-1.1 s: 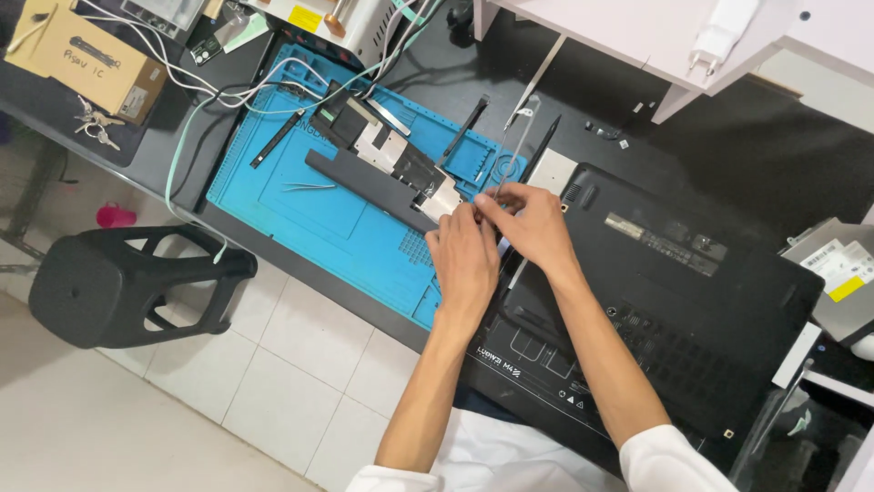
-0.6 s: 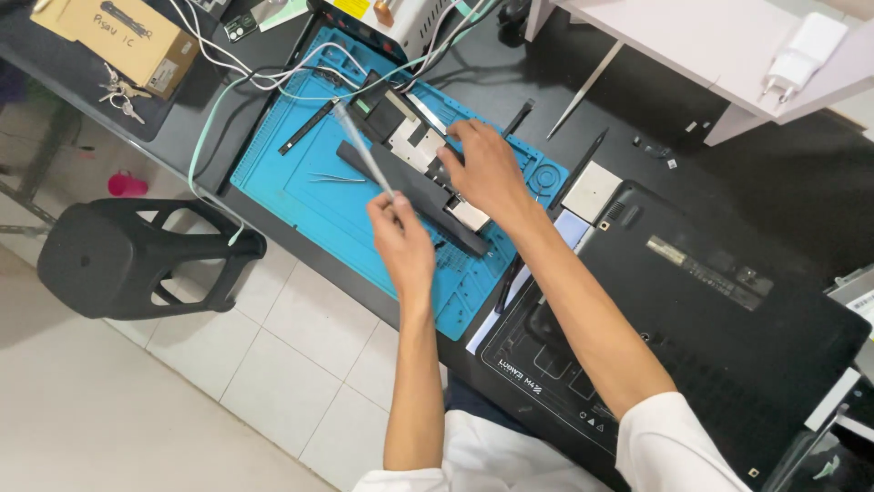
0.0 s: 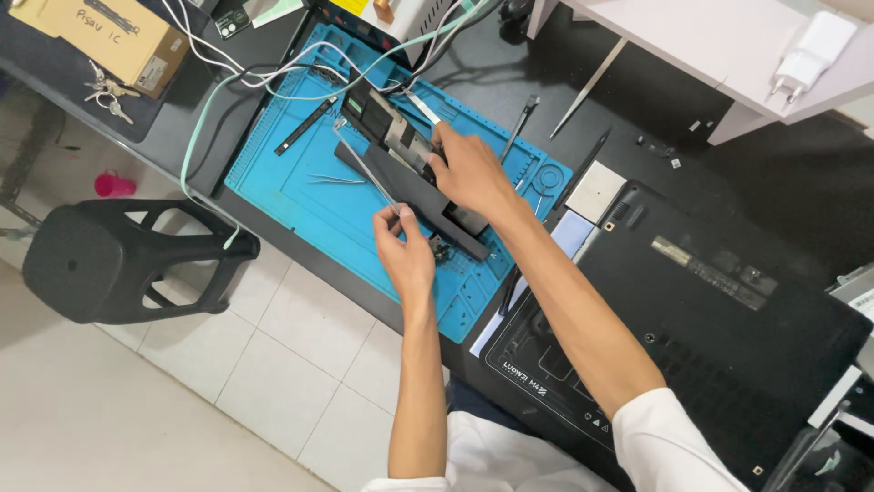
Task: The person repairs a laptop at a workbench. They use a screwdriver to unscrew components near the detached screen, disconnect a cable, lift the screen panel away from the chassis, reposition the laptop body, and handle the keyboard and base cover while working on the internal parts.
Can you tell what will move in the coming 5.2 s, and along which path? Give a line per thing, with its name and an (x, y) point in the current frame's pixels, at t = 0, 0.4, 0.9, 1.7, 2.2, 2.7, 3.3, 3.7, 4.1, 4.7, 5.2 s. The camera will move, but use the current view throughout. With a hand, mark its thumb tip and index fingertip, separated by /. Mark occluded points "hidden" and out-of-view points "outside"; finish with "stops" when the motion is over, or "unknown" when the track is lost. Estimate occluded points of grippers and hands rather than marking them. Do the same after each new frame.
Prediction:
stack of black laptop covers and metal plates: (414, 175) (411, 180) (418, 184) (434, 188) (439, 193) (440, 195) (434, 200) (420, 205) (438, 215) (454, 224) (482, 235)
long metal hinge bracket: (380, 187) (375, 181) (394, 180) (391, 222) (391, 222) (386, 217) (381, 211) (388, 204) (417, 178) (434, 193) (465, 221)
thin black strip: (305, 126) (305, 126) (305, 126) (305, 126) (305, 136) (378, 203) (367, 188) (387, 180) (429, 170) (448, 182) (481, 193)
left hand: (405, 208)/(404, 208) (399, 210)/(405, 207) (416, 213)/(393, 189) (301, 139)/(282, 118) (294, 150)/(291, 144) (400, 208)/(373, 213) (384, 206)/(389, 193) (393, 204)/(381, 179) (423, 195)/(414, 189) (444, 203)/(425, 197) (474, 219)/(455, 179)
right hand: (430, 161)/(437, 144) (428, 165)/(429, 157) (409, 205)/(420, 157) (436, 224)/(443, 191) (444, 226)/(450, 189) (444, 231)/(442, 195) (430, 229)/(431, 188) (416, 225)/(421, 198) (437, 217)/(434, 197) (444, 229)/(443, 201) (482, 242)/(478, 215)

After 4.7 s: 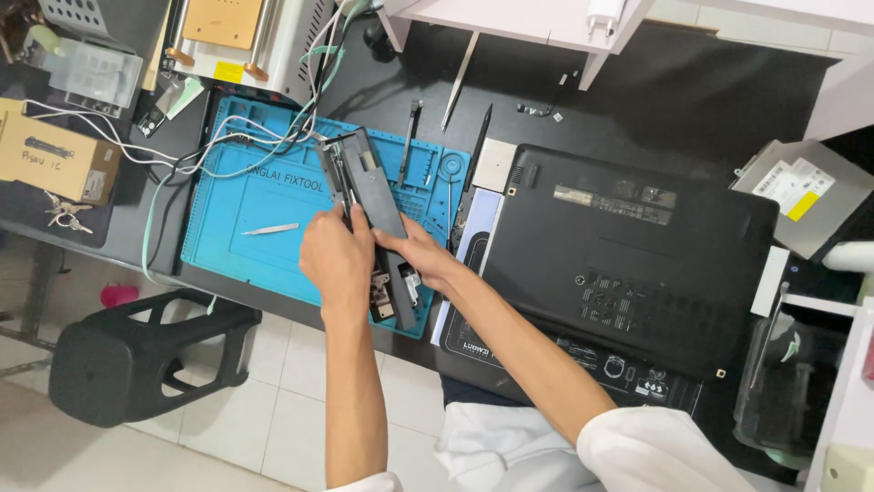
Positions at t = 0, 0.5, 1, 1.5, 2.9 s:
stack of black laptop covers and metal plates: (378, 225) (401, 226) (615, 265) outside outside
long metal hinge bracket: (341, 202) (379, 219) (595, 251) outside outside
thin black strip: (345, 189) (381, 190) (629, 215) outside outside
left hand: (355, 208)/(341, 209) (385, 214)/(363, 186) (605, 258)/(582, 202) outside outside
right hand: (374, 233)/(372, 211) (402, 232)/(400, 212) (640, 276)/(625, 251) outside outside

